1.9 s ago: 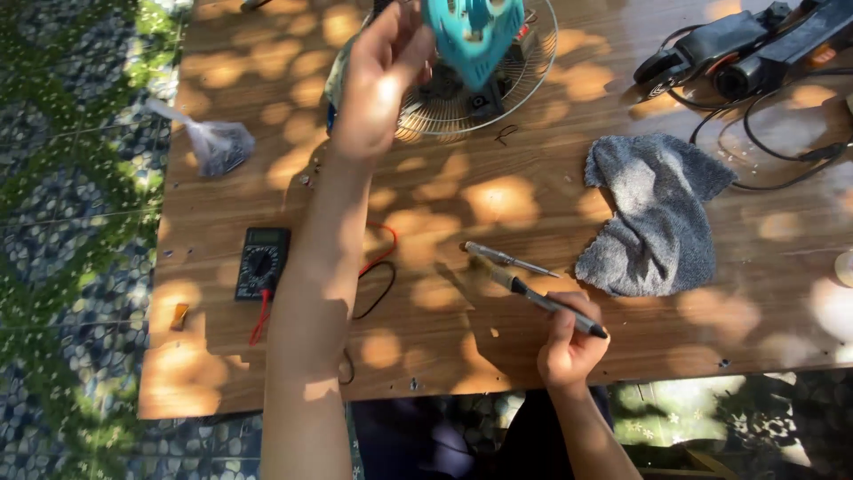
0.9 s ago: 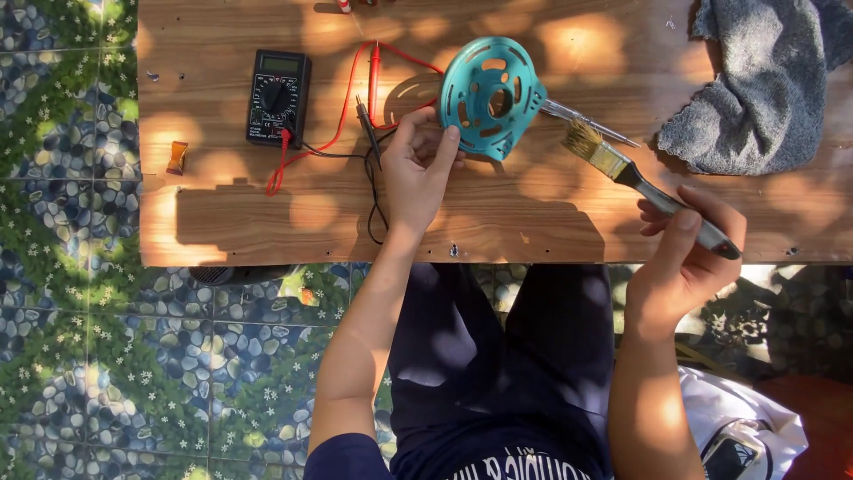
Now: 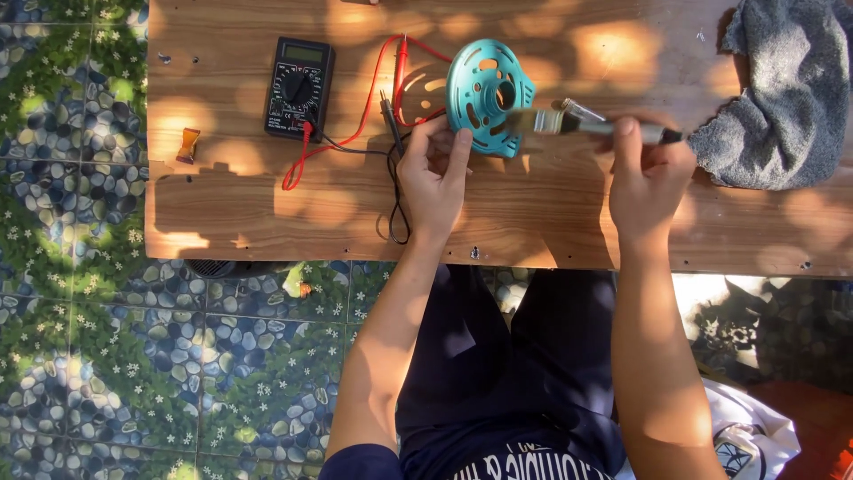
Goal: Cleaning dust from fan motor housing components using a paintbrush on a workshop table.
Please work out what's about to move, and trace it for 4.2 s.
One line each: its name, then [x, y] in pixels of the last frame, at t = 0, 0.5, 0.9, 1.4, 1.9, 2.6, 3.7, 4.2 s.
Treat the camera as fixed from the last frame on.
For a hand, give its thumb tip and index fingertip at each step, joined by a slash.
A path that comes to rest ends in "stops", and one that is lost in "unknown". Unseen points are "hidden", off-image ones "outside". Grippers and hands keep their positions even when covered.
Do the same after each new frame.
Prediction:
teal fan motor housing cover: [489, 96] [489, 96] [489, 92] [489, 89] [479, 74] [491, 83] stops
paintbrush with gray and black handle: [590, 127] [606, 111] [610, 97] [591, 143] [588, 113] [580, 133] [557, 120] [578, 121]
left hand: [462, 131]/[458, 121] [462, 128]/[458, 118] [462, 127]/[457, 114] [462, 123]/[455, 109] [460, 119]/[451, 110] [464, 118]/[455, 109] [455, 115]/[453, 103] [455, 114]/[458, 103]
right hand: [640, 111]/[621, 114] [643, 112]/[621, 118] [638, 104]/[620, 108] [634, 112]/[613, 122] [629, 111]/[604, 117] [620, 116]/[598, 130] [604, 114]/[585, 114] [612, 103]/[590, 116]

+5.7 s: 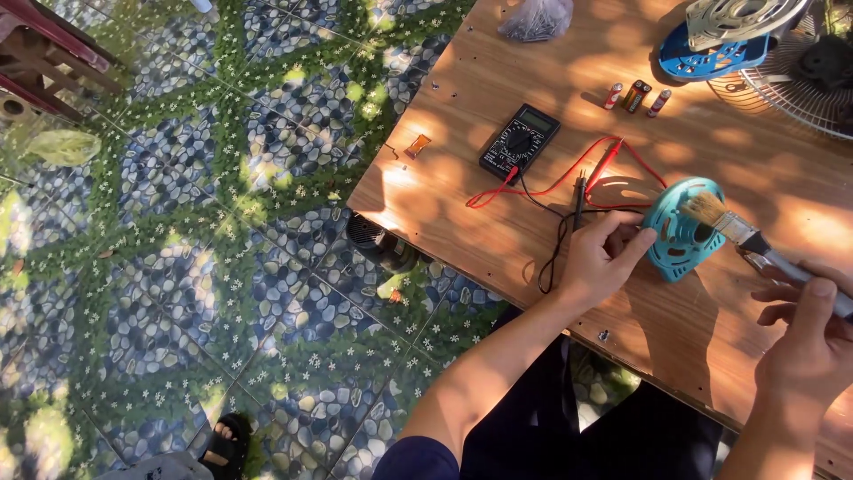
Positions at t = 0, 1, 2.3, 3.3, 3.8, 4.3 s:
teal fan motor housing cover: [685, 228] [682, 232] [681, 237] [688, 243] [686, 252] [684, 255]
paintbrush with gray and black handle: [770, 257] [755, 269] [794, 272] [747, 299] stops
left hand: [651, 238]/[646, 225] [648, 237]/[645, 224] [648, 244]/[646, 229] [640, 242]/[646, 228] [643, 256]/[642, 240] [641, 255]/[642, 234]
right hand: [813, 285]/[797, 274] [824, 280]/[813, 269] [837, 296]/[816, 285] [818, 306]/[791, 303] [827, 315]/[810, 305] [818, 319]/[807, 307]

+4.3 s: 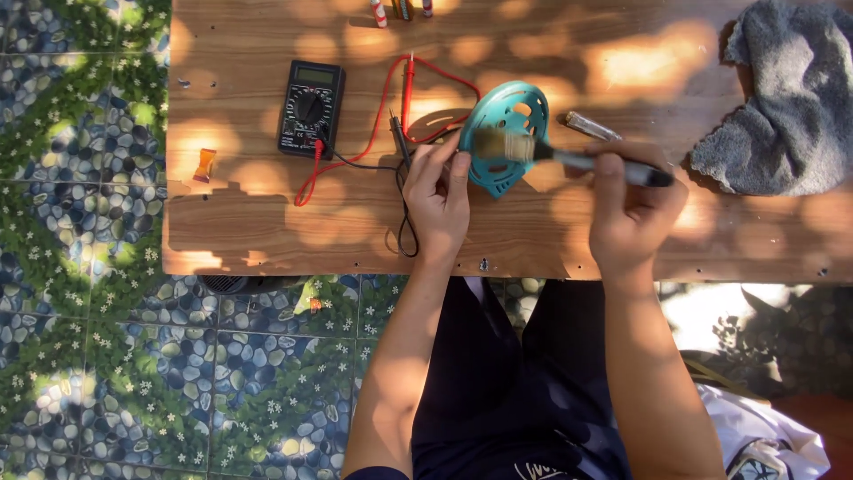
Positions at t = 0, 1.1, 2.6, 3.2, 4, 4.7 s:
teal fan motor housing cover: [504, 136] [495, 118] [485, 123] [493, 132] stops
paintbrush with gray and black handle: [566, 157] [596, 111] [565, 131] [582, 111] [620, 102] [609, 130]
right hand: [620, 148]/[610, 139] [622, 143]/[615, 128] [596, 145]/[591, 132] [636, 102]/[624, 100] [667, 117]/[656, 114] [656, 135]/[641, 129]

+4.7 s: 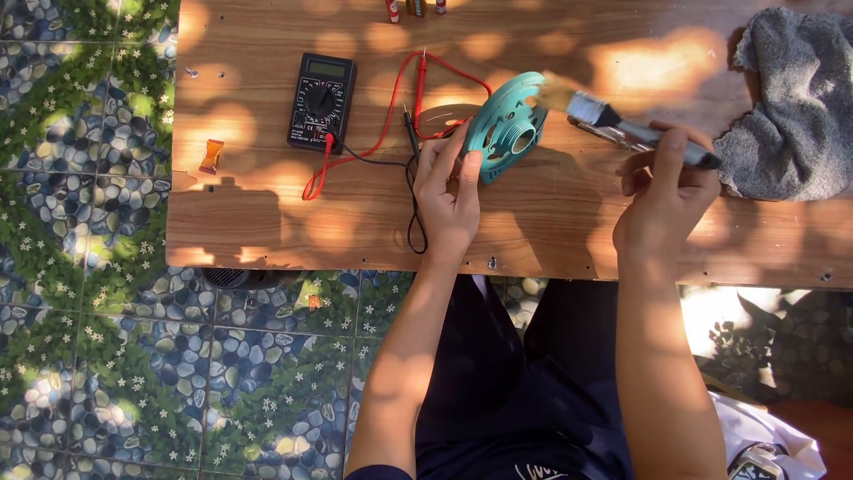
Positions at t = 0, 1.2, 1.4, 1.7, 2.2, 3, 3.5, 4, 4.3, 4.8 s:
teal fan motor housing cover: [507, 125] [520, 126] [522, 124] [525, 128] [521, 126] stops
paintbrush with gray and black handle: [624, 127] [650, 131] [644, 140] [663, 124] [656, 116] [646, 137] [649, 127] [648, 120] [611, 146] [600, 158]
left hand: [479, 156]/[472, 126] [494, 158]/[491, 129] [492, 157]/[489, 129] [492, 160]/[490, 131] [490, 157]/[487, 128] stops
right hand: [672, 133]/[656, 126] [696, 148]/[678, 141] [699, 150]/[682, 140] [697, 153]/[685, 139] [702, 156]/[687, 140] [691, 150]/[679, 136] [691, 143]/[681, 128] [684, 149]/[675, 129] [659, 160]/[653, 146] [665, 157]/[657, 142]

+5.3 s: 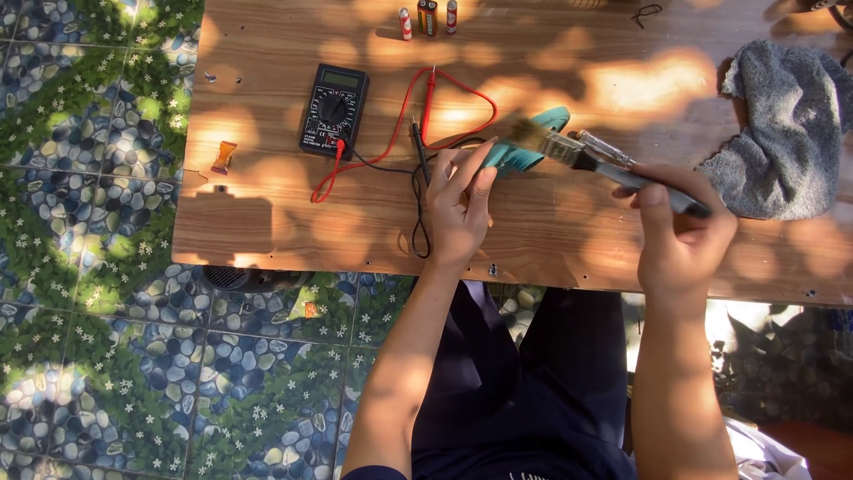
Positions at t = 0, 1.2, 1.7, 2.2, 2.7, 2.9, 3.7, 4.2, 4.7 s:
teal fan motor housing cover: [528, 141] [525, 138] [530, 136] [520, 134] [512, 135] [518, 136] [516, 133] stops
paintbrush with gray and black handle: [602, 167] [610, 176] [607, 175] [596, 177] [604, 171] [611, 170] [616, 168] [580, 196] [596, 176]
left hand: [495, 169]/[494, 144] [495, 167]/[493, 142] [495, 169]/[494, 142] [485, 161]/[483, 130] [482, 160]/[479, 131] [487, 160]/[485, 127] [486, 159]/[483, 134] [489, 158]/[487, 148] [492, 157]/[492, 150]
right hand: [666, 177]/[659, 159] [658, 179]/[657, 166] [666, 175]/[659, 162] [647, 181]/[634, 177] [645, 177]/[638, 176] [646, 172]/[641, 170] [637, 180]/[629, 178] [631, 185]/[620, 185] [627, 181]/[620, 180]

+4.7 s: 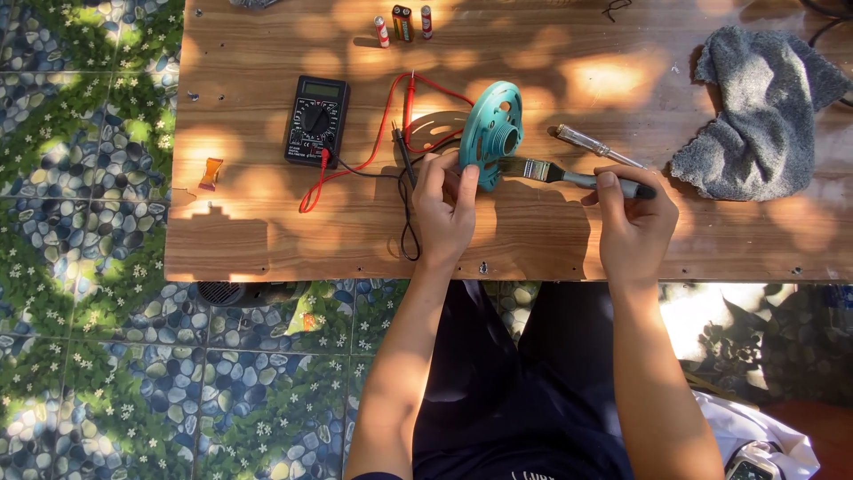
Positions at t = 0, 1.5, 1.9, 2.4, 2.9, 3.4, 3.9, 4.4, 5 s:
paintbrush with gray and black handle: [573, 177] [570, 179] [556, 202] [557, 188] [552, 180] [574, 170] [576, 171] [575, 166] [575, 161]
right hand: [603, 180]/[596, 180] [618, 175]/[604, 186] [594, 202]/[586, 210] [594, 184]/[587, 191] [591, 179]/[590, 181] [612, 180]/[600, 175] [603, 181]/[589, 179] [603, 173]/[592, 175] [610, 162]/[596, 160]

